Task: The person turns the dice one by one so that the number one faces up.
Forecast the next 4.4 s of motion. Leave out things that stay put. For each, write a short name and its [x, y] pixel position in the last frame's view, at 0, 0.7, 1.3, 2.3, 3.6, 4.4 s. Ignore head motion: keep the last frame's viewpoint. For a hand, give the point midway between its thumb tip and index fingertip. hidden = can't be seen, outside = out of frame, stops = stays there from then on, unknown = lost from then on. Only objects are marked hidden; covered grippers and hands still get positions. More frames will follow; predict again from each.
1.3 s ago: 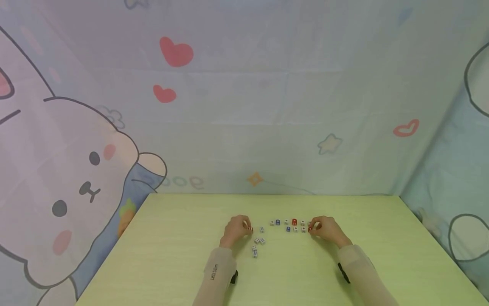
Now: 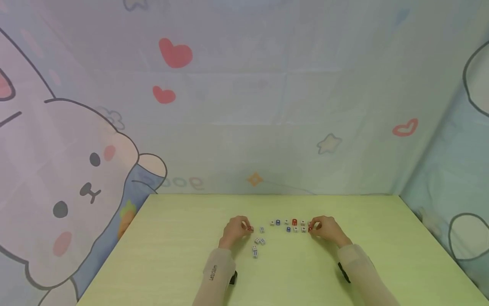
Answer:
red die: [251, 229] [250, 230] [249, 229] [272, 221] [282, 227] [282, 227]
left hand: [249, 225] [247, 227] [249, 226] [269, 218] [272, 215] [260, 223]

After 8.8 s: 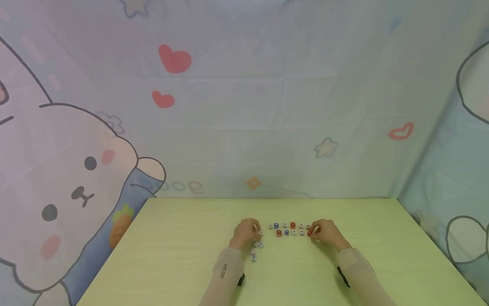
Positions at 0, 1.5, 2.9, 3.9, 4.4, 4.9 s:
white die: [260, 233] [271, 234] stops
left hand: [258, 229] [263, 228] [252, 240] [250, 238] stops

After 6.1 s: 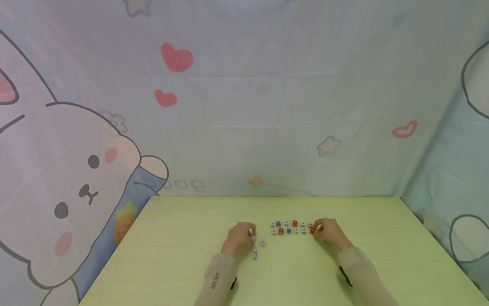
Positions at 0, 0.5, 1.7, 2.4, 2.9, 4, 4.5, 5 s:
white die: [254, 238] [253, 240] [254, 238] [254, 237] [254, 237] [252, 238] [254, 235] [264, 232]
left hand: [252, 234] [252, 235] [252, 234] [251, 232] [251, 233] [250, 234] [252, 232] [262, 228]

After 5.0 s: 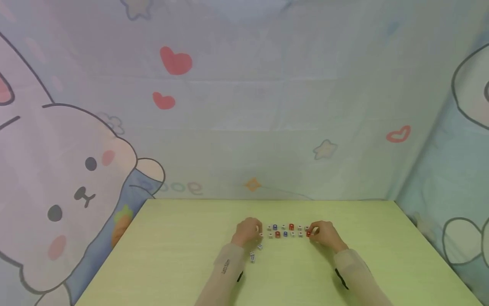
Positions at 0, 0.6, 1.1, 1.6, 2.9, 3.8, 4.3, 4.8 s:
white die: [260, 247] [260, 247] [260, 247] [259, 243] [257, 244] [257, 243] [255, 243] [258, 230]
left hand: [258, 231] [260, 230] [259, 237] [258, 243] [255, 240] [255, 240] [254, 239] [256, 227]

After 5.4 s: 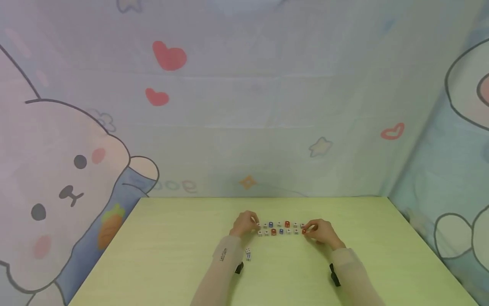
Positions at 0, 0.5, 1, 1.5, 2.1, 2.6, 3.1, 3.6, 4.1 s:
white die: [248, 251] [248, 251] [248, 251] [249, 251] [248, 249] [249, 246] [246, 244] [246, 242] [249, 227]
left hand: [257, 221] [251, 221] [241, 235] [249, 245] [248, 243] [247, 239] [244, 239] [243, 239] [247, 225]

